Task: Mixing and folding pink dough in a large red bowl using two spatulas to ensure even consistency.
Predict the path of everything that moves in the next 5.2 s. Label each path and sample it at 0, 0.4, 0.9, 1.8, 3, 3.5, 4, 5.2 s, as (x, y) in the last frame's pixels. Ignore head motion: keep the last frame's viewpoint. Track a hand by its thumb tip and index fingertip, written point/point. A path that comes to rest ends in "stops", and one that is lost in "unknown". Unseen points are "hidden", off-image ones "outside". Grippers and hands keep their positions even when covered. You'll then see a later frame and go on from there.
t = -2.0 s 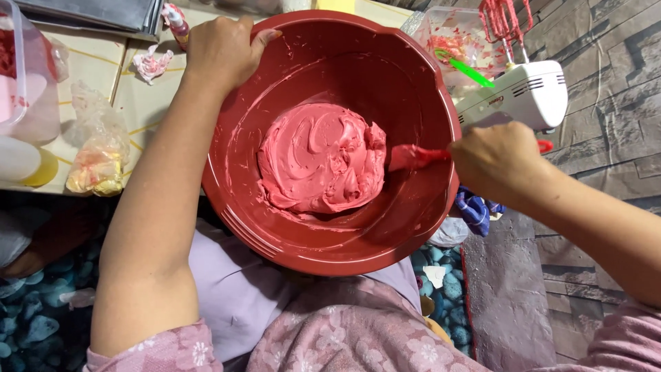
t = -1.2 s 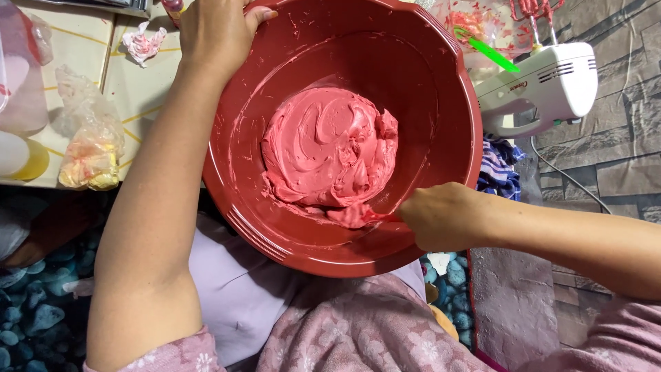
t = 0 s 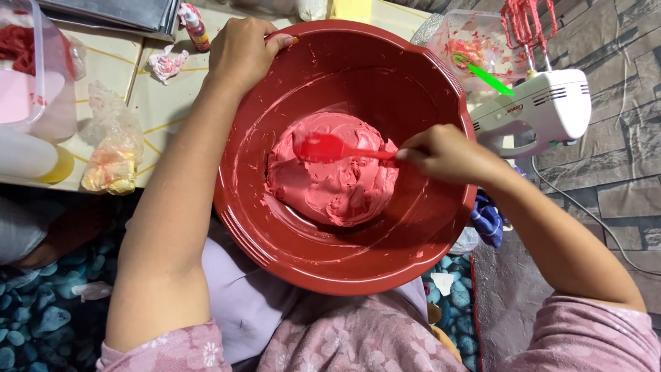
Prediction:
red spatula: (372, 154) (396, 147) (392, 146) (403, 128) (403, 99) (390, 95) (385, 107) (386, 112)
left hand: (293, 37)/(283, 44) (291, 34)/(281, 37) (281, 22)/(274, 38) (256, 34)/(246, 34) (226, 58)/(225, 63) stops
right hand: (399, 155)/(399, 161) (421, 148)/(415, 142) (414, 149)/(411, 160) (432, 138)/(420, 125) (434, 124)/(415, 102) (421, 116)/(401, 97) (419, 131)/(401, 111) (410, 126)/(393, 113)

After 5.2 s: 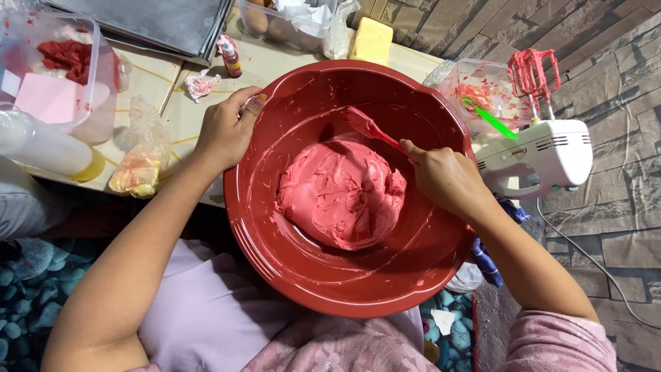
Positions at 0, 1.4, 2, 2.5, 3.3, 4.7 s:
red spatula: (399, 147) (363, 142) (372, 140) (369, 146) (343, 158) (339, 174)
left hand: (262, 90)/(261, 91) (276, 89)/(276, 84) (274, 89)/(275, 85) (275, 88)/(275, 84) (273, 89)/(274, 85) (270, 82)/(274, 83)
right hand: (421, 162)/(406, 148) (392, 162)/(372, 142) (401, 159)/(381, 142) (401, 166)/(383, 153) (372, 171)/(357, 169) (371, 178)/(348, 172)

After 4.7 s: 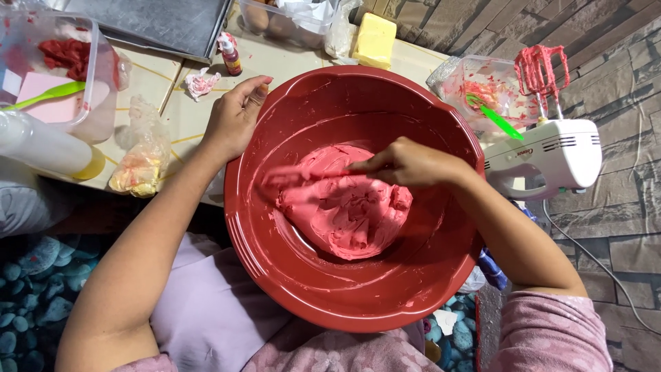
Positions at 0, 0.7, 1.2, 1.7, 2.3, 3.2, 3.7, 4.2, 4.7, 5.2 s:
red spatula: (337, 174) (332, 164) (329, 196) (321, 220) (314, 193) (330, 167) (345, 149) (359, 142) (361, 132) (390, 143)
right hand: (370, 178)/(347, 171) (376, 155)/(341, 163) (346, 188)/(334, 205) (343, 210)/(352, 233) (330, 191)/(332, 210) (350, 173)/(344, 191) (355, 148)/(361, 173) (381, 146)/(379, 167) (380, 136)/(379, 155) (404, 142)/(405, 156)

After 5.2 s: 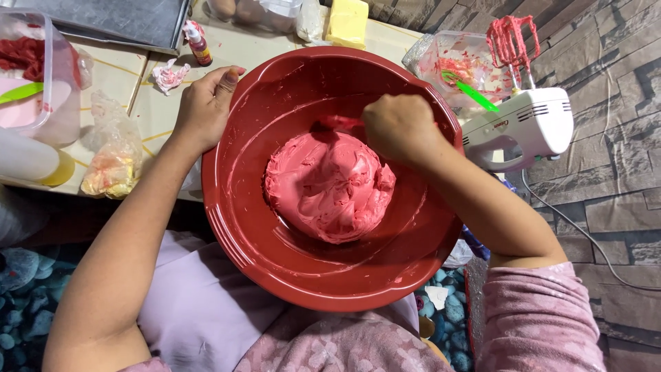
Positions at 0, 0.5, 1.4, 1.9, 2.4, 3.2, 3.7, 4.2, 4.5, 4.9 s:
red spatula: (370, 123) (346, 125) (396, 120) (368, 126) (330, 135) (331, 110) (356, 107) (358, 108) (345, 118) (341, 130)
left hand: (235, 69)/(245, 75) (235, 69)/(243, 72) (235, 69)/(247, 74) (231, 68)/(233, 111) (231, 68)/(237, 107) (221, 62)/(246, 82) (216, 60)/(247, 79) stops
right hand: (383, 122)/(385, 135) (377, 126)/(343, 124) (422, 132)/(403, 115) (395, 150)/(380, 140) (364, 153)/(338, 141) (372, 127)/(342, 111) (393, 116)/(359, 102) (395, 119)/(360, 106) (382, 129)/(350, 111) (367, 139)/(343, 123)

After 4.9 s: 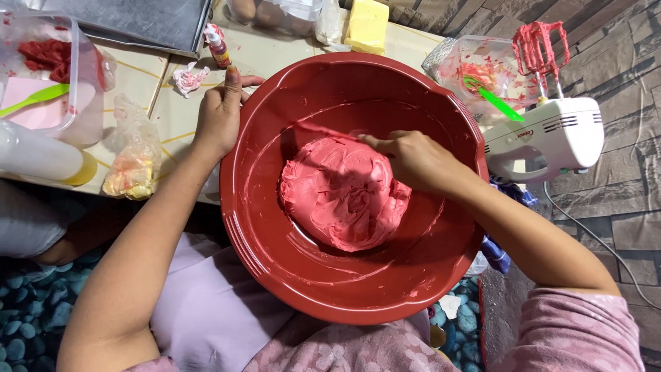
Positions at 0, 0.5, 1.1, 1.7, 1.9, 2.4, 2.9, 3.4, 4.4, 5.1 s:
red spatula: (356, 139) (346, 142) (323, 165) (318, 186) (337, 183) (347, 137) (390, 129) (339, 153) (516, 128) (482, 59)
left hand: (232, 69)/(264, 84) (232, 69)/(264, 84) (231, 68)/(263, 82) (231, 66)/(263, 81) (231, 69)/(261, 81) (228, 66)/(259, 84) (226, 66)/(257, 88) (228, 68)/(257, 88) (283, 46)/(285, 67) (275, 43)/(277, 58)
right hand: (383, 149)/(359, 132) (384, 156)/(354, 138) (372, 182)/(332, 163) (366, 196)/(329, 186) (379, 196)/(349, 185) (372, 159)/(351, 135) (407, 149)/(390, 139) (382, 170)/(366, 173) (583, 149)/(558, 149) (518, 44)/(488, 45)

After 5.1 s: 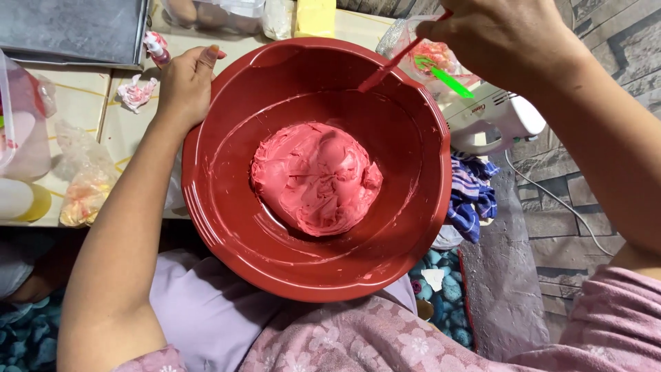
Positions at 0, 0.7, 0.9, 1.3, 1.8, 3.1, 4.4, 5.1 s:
red spatula: (421, 39) (423, 45) (435, 47) (491, 107) (501, 160) (481, 215) (397, 222) (375, 132)
left hand: (215, 44)/(223, 59) (216, 46)/(224, 58) (215, 47)/(223, 57) (217, 46)/(224, 56) (217, 48)/(224, 56) (210, 58)/(210, 81) (215, 57)/(217, 71) (169, 31)/(176, 21)
right hand: (453, 21)/(425, 25) (457, 29)/(423, 34) (445, 37)/(460, 52) (515, 103)/(486, 121) (524, 162)/(516, 170) (476, 218)/(483, 225) (408, 217)/(374, 224) (384, 171)/(376, 128)

